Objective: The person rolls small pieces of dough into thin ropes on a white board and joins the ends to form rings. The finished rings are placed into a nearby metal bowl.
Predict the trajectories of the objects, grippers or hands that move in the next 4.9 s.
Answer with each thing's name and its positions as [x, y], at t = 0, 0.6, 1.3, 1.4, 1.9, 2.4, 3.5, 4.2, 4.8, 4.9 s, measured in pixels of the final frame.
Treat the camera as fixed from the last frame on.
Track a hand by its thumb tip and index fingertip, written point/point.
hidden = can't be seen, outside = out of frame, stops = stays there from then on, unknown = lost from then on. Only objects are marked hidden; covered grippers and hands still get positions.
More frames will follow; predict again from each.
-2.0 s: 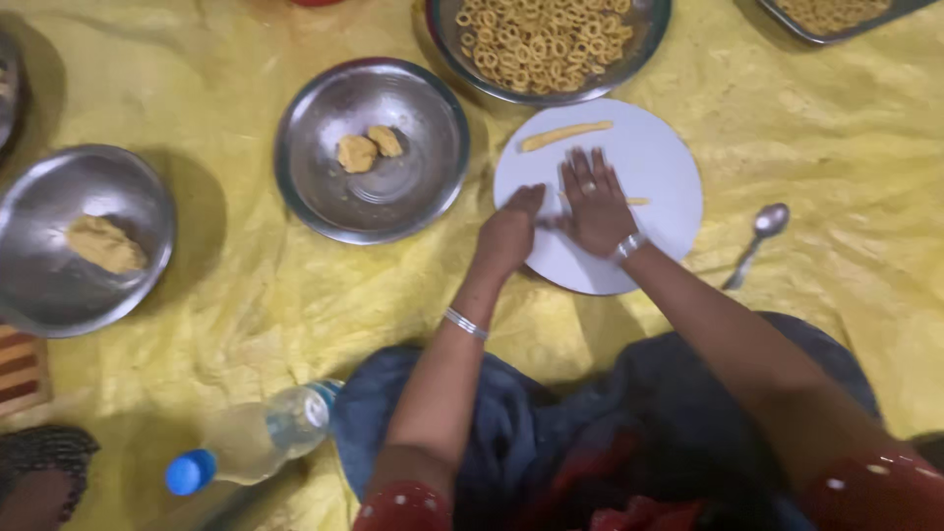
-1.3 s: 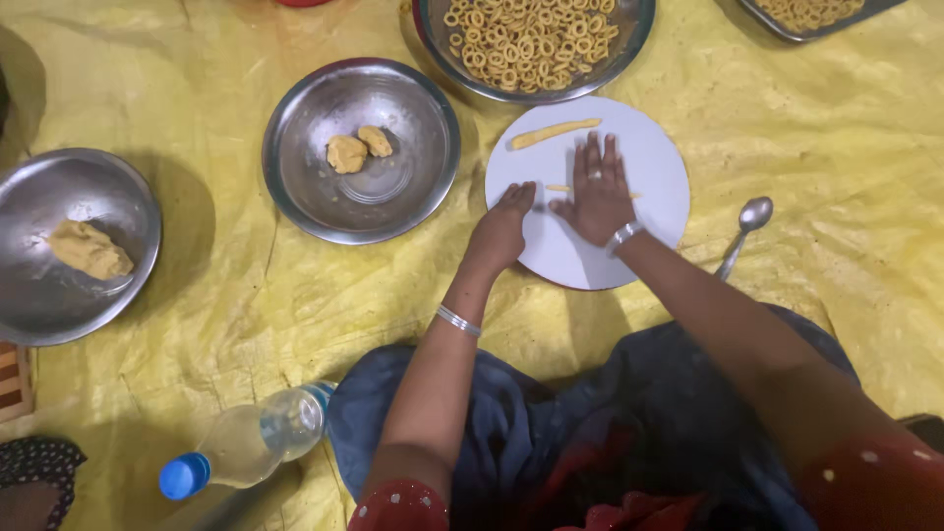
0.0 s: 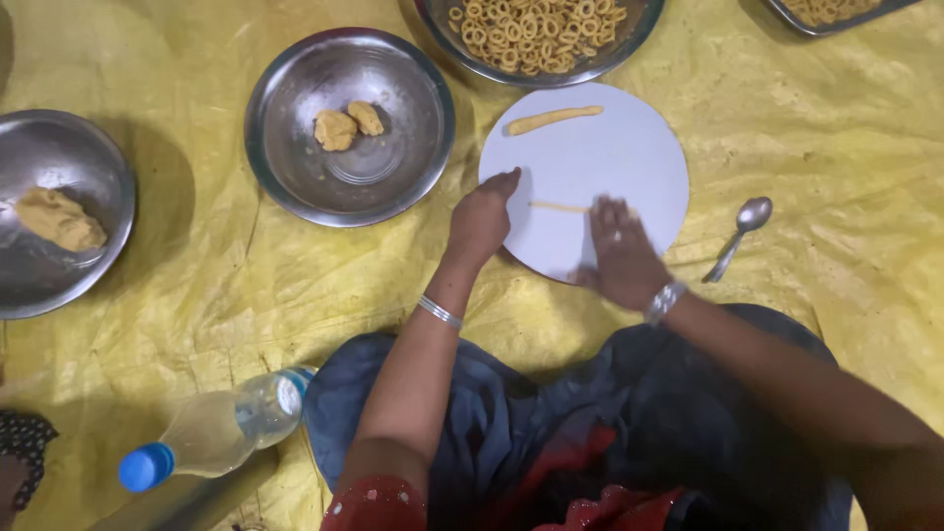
thin dough rope: [575, 209] [576, 199] [584, 192] [583, 198] [589, 198] [586, 198] [581, 176] [581, 201] [595, 208] [593, 208]
right hand: [570, 268]/[597, 204] [561, 252]/[581, 191] [585, 250]/[622, 190] [592, 260]/[626, 200] [599, 254]/[638, 198] [601, 237]/[636, 189] [589, 217]/[618, 165] [563, 257]/[590, 194] [537, 285]/[558, 210] [529, 285]/[550, 211]

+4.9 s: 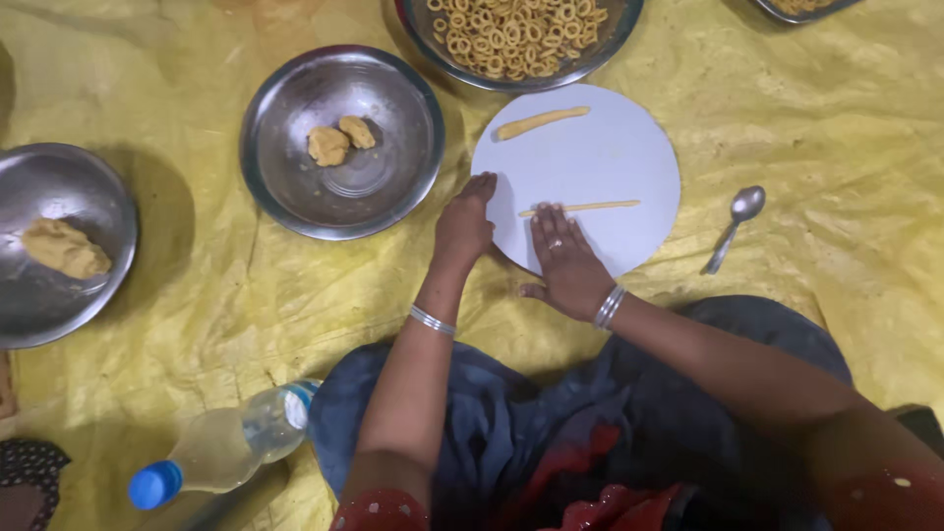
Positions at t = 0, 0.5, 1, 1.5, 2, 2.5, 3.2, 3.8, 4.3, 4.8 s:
thin dough rope: [581, 208] [578, 208] [577, 209] [576, 200] [578, 193] [570, 177] [569, 186] [568, 186] [567, 182] [573, 192]
left hand: [489, 227]/[493, 175] [489, 228]/[493, 176] [478, 221]/[492, 175] stops
right hand: [522, 288]/[539, 213] [517, 276]/[524, 213] [510, 283]/[528, 212] [495, 265]/[519, 201] [502, 243]/[527, 185] [529, 237]/[559, 176] [552, 236]/[568, 179] [551, 232]/[567, 174] [551, 224]/[565, 168] [568, 236]/[597, 177]

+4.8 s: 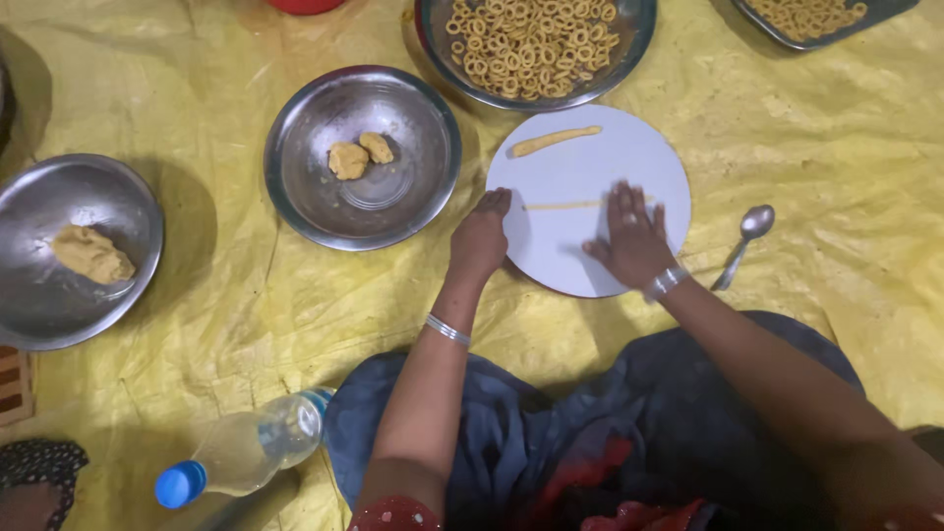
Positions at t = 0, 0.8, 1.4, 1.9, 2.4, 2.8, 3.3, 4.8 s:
thin dough rope: [587, 204] [585, 193] [581, 202] [582, 210] [588, 229] [590, 218] [594, 217] [589, 207]
left hand: [488, 228]/[507, 191] [489, 230]/[506, 191] [488, 229]/[505, 188] [488, 223]/[503, 183] [482, 215]/[497, 174] [482, 216]/[496, 174] [484, 217]/[499, 176] [478, 218]/[486, 175]
right hand: [582, 247]/[610, 189] [615, 234]/[651, 189] [611, 232]/[644, 186] [568, 267]/[593, 199] [506, 300]/[528, 235] [507, 281]/[533, 217] [513, 277]/[528, 217] [560, 247]/[583, 189]

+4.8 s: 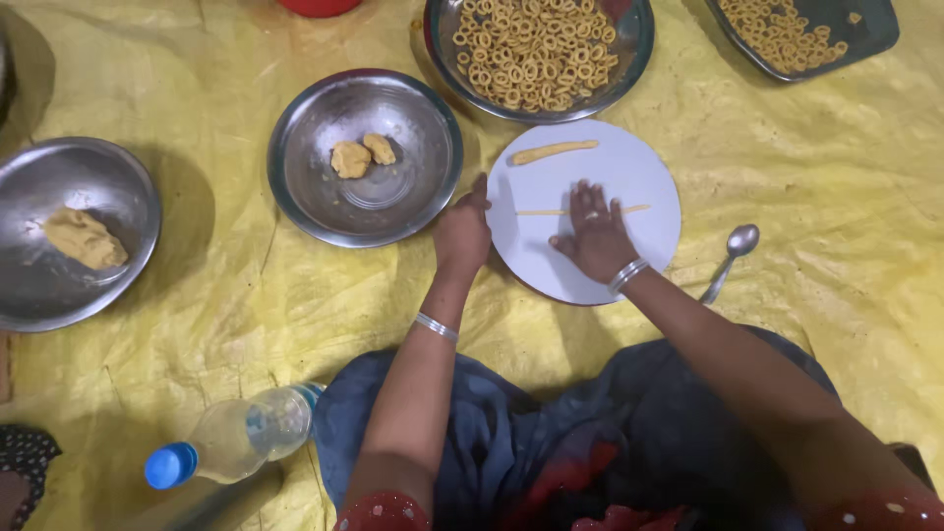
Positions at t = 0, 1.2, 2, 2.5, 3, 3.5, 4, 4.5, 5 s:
thin dough rope: [581, 211] [578, 222] [569, 207] [571, 227] [573, 222] [570, 210] [574, 214] [579, 214] [577, 226]
right hand: [552, 249]/[576, 194] [565, 273]/[588, 215] [574, 246]/[601, 194] [595, 273]/[638, 222] [607, 262]/[640, 212] [591, 259]/[623, 205] [568, 275]/[595, 214] [531, 270]/[552, 209] [520, 290]/[543, 228]

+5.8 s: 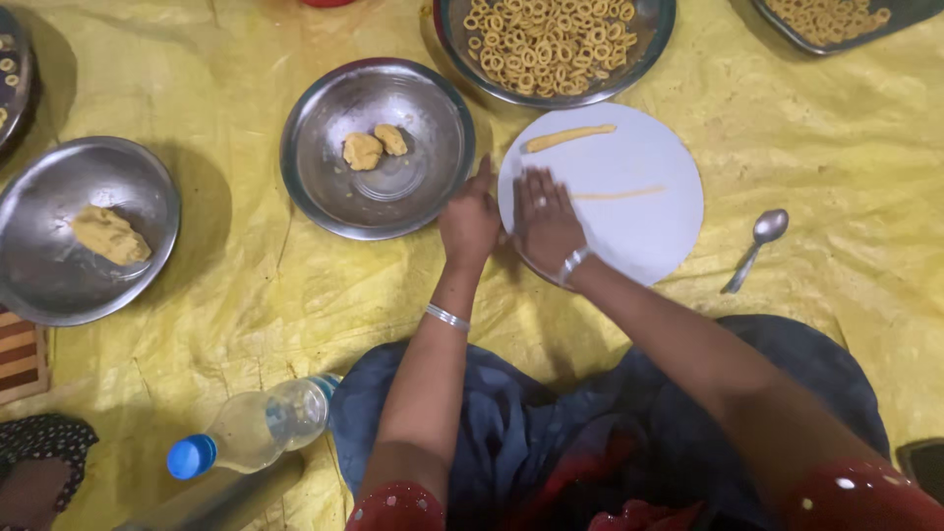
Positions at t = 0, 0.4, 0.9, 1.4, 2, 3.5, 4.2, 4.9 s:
thin dough rope: [593, 196] [591, 221] [594, 222] [590, 205] [585, 203] [599, 229] [589, 181] [607, 196]
left hand: [483, 196]/[486, 157] [485, 194]/[489, 157] [487, 196]/[490, 156] [488, 197]/[490, 158] [484, 200]/[491, 163] [542, 291]/[538, 272] [603, 182]/[596, 176] [596, 214]/[594, 203]
right hand: [506, 242]/[521, 182] [519, 285]/[549, 216] [544, 285]/[571, 219] [554, 249]/[577, 189] [588, 241]/[618, 185] [655, 249]/[681, 200] [661, 210]/[659, 196] [614, 214]/[605, 204]

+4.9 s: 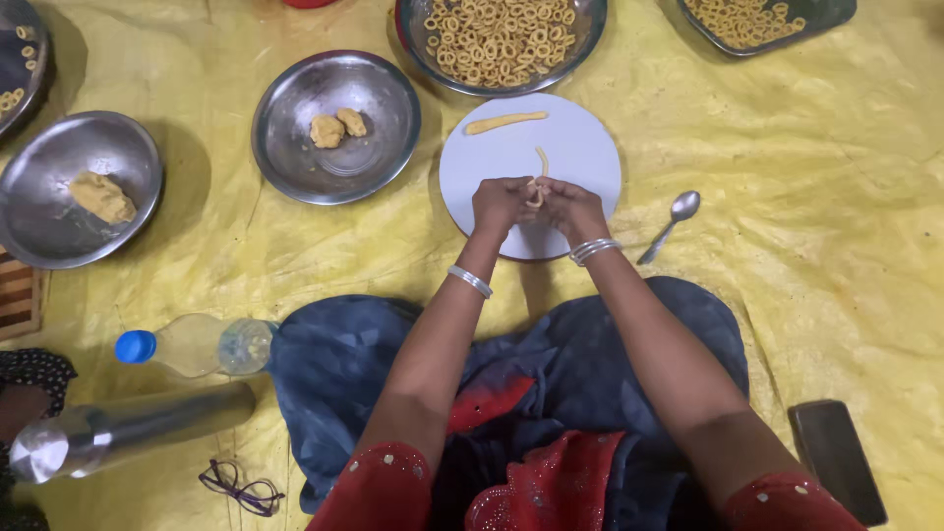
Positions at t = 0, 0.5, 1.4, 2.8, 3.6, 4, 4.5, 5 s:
small dough ring: hidden hidden [530, 212] [524, 227] [514, 194] hidden hidden hidden
left hand: [531, 191]/[531, 183] [525, 193]/[529, 194] [530, 203]/[525, 183] [522, 222]/[527, 214] [514, 180]/[505, 164] [507, 127]/[504, 130] [526, 210]/[541, 208] [523, 192]/[526, 188]

